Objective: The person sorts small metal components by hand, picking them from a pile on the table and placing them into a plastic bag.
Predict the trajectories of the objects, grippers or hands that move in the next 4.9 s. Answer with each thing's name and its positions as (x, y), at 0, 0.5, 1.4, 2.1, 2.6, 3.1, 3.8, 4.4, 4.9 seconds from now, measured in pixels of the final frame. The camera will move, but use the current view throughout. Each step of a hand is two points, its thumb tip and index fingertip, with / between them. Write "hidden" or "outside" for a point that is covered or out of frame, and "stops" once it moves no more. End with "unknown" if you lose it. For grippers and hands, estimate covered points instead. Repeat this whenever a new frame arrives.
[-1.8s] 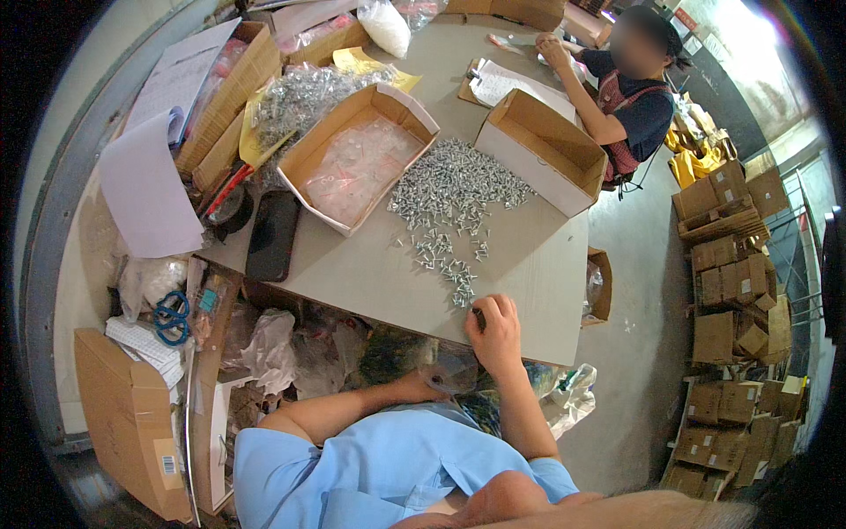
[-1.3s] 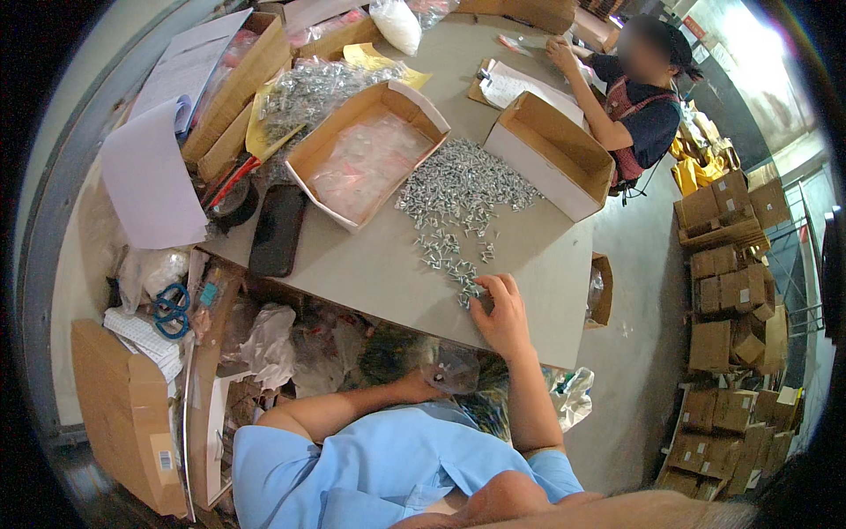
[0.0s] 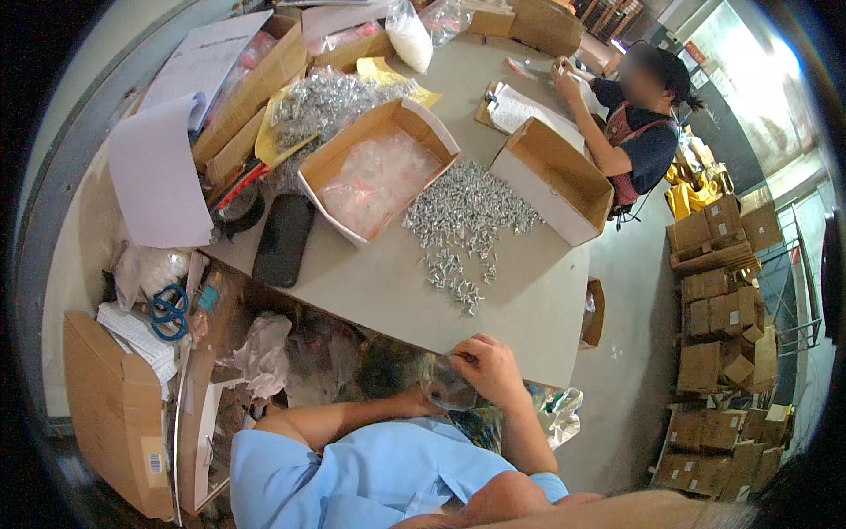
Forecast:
left hand: (443, 417)/(448, 400) (447, 414)/(446, 400) (444, 414)/(445, 400) (444, 415)/(444, 400) (443, 412)/(442, 400) (430, 410)/(431, 392) (455, 390)/(462, 364) (457, 368)/(452, 361) (460, 371)/(454, 364)
right hand: (457, 359)/(461, 353) (473, 318)/(483, 305) (467, 351)/(466, 344) (490, 327)/(491, 320) (478, 300)/(480, 293) (606, 320)/(612, 321) (456, 396)/(458, 385) (463, 379)/(469, 372) (460, 380)/(466, 373)

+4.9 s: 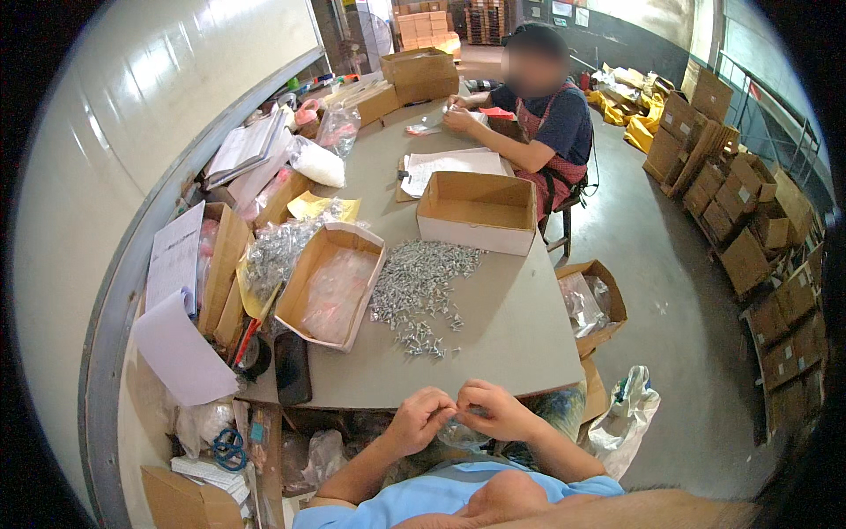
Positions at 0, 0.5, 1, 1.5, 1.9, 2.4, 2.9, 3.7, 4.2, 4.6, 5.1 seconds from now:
small clear plastic bag: hidden hidden hidden (331, 306) (328, 305) (373, 376) (442, 437) (487, 428) stops
small bunch of silver screws: hidden hidden hidden hidden hidden (451, 349) (466, 377) (460, 377) (463, 380) (463, 408) hidden
left hand: (454, 411)/(450, 409) (445, 409)/(443, 407) (302, 271)/(297, 266) (329, 292)/(326, 293) (316, 294)/(314, 290) (370, 369)/(370, 370) (442, 446)/(434, 448) (488, 460)/(487, 447) (494, 456)/(491, 439) stops
right hand: (461, 419)/(463, 411) (473, 420)/(474, 414) (490, 396)/(491, 393) (493, 393)/(493, 390) (493, 392)/(493, 389) (464, 360)/(457, 341) (472, 388)/(459, 366) (469, 389)/(462, 369) (469, 385)/(465, 374) (467, 403)/(463, 395) (457, 405)/(455, 400)

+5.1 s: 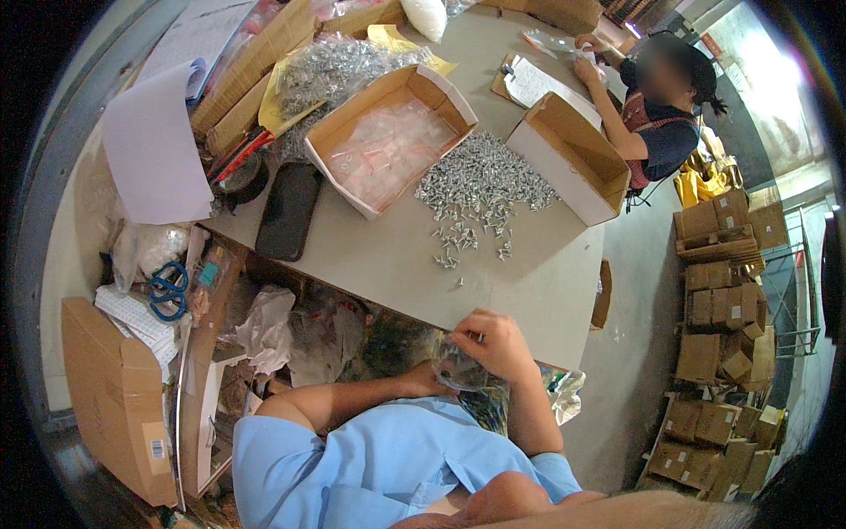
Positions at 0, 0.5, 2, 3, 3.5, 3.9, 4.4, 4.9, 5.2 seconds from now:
small clear plastic bag: (460, 366) (464, 365) (463, 365) (445, 369) (424, 366) (454, 360) (465, 379) (379, 104) hidden
left hand: (456, 396)/(458, 380) (459, 396)/(460, 381) (457, 394)/(458, 380) (448, 386)/(449, 374) (400, 388)/(404, 365) (451, 365)/(454, 339) (469, 358)/(466, 353) (392, 114)/(381, 114) (368, 142)/(371, 129)
right hand: (462, 335)/(461, 329) (462, 278)/(461, 263) (510, 269)/(516, 258) (482, 356)/(483, 348) (450, 376)/(448, 367) (461, 368)/(466, 362) (480, 370)/(484, 362) (514, 270)/(516, 263) (500, 180)/(514, 163)

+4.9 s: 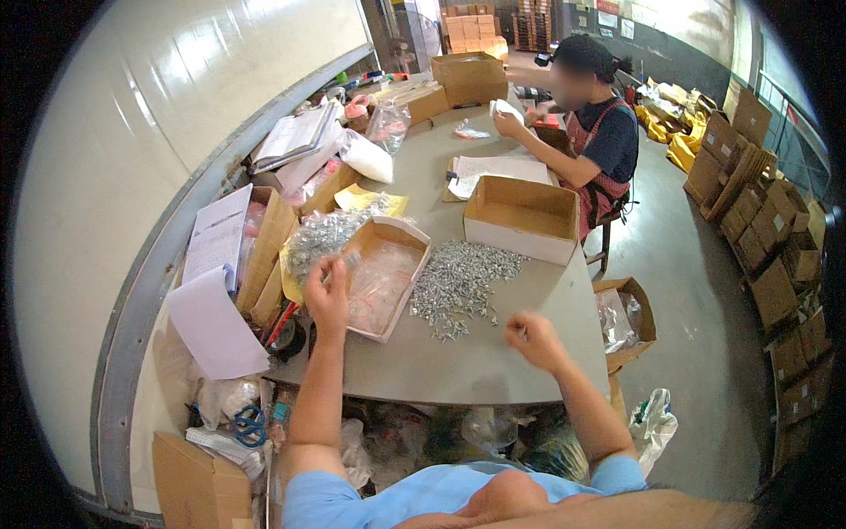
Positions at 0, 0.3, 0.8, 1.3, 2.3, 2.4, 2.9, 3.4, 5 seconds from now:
small clear plastic bag: hidden hidden (373, 295) (372, 290) (422, 434) (438, 445) (498, 434) (499, 435) (503, 439)
left hand: (356, 267)/(353, 269) (365, 287)/(364, 277) (371, 290)/(367, 290) (368, 286)/(360, 284) (431, 422)/(421, 424) (443, 443)/(435, 444) (507, 461)/(501, 443) (508, 460)/(502, 447) (511, 458)/(509, 447)
right hand: (508, 336)/(509, 330) (473, 271)/(479, 251) (465, 345)/(470, 310) (474, 370)/(491, 327) (494, 396)/(496, 354) (500, 392)/(504, 351) (505, 384)/(501, 363) (504, 386)/(498, 370) (491, 403)/(493, 394)

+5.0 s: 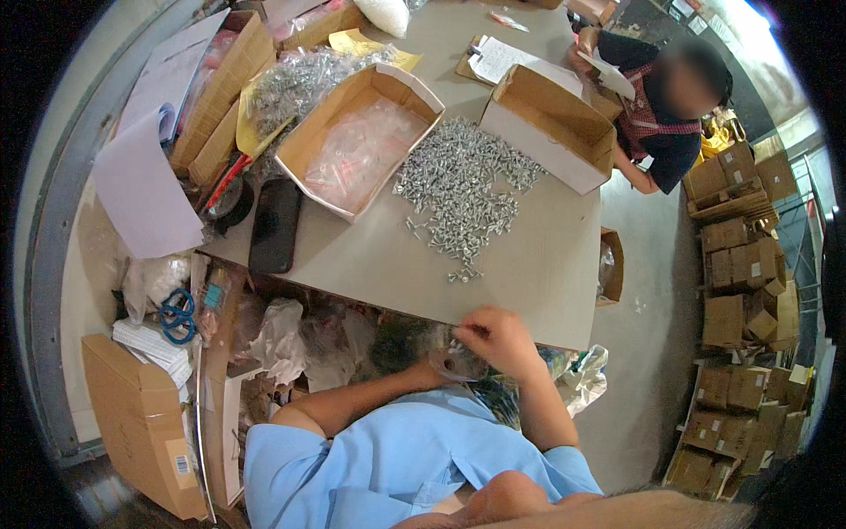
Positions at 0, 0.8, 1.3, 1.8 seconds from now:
right hand: (467, 324)/(472, 313) (460, 316)/(465, 298) (452, 283)/(466, 268) (451, 282)/(463, 265)

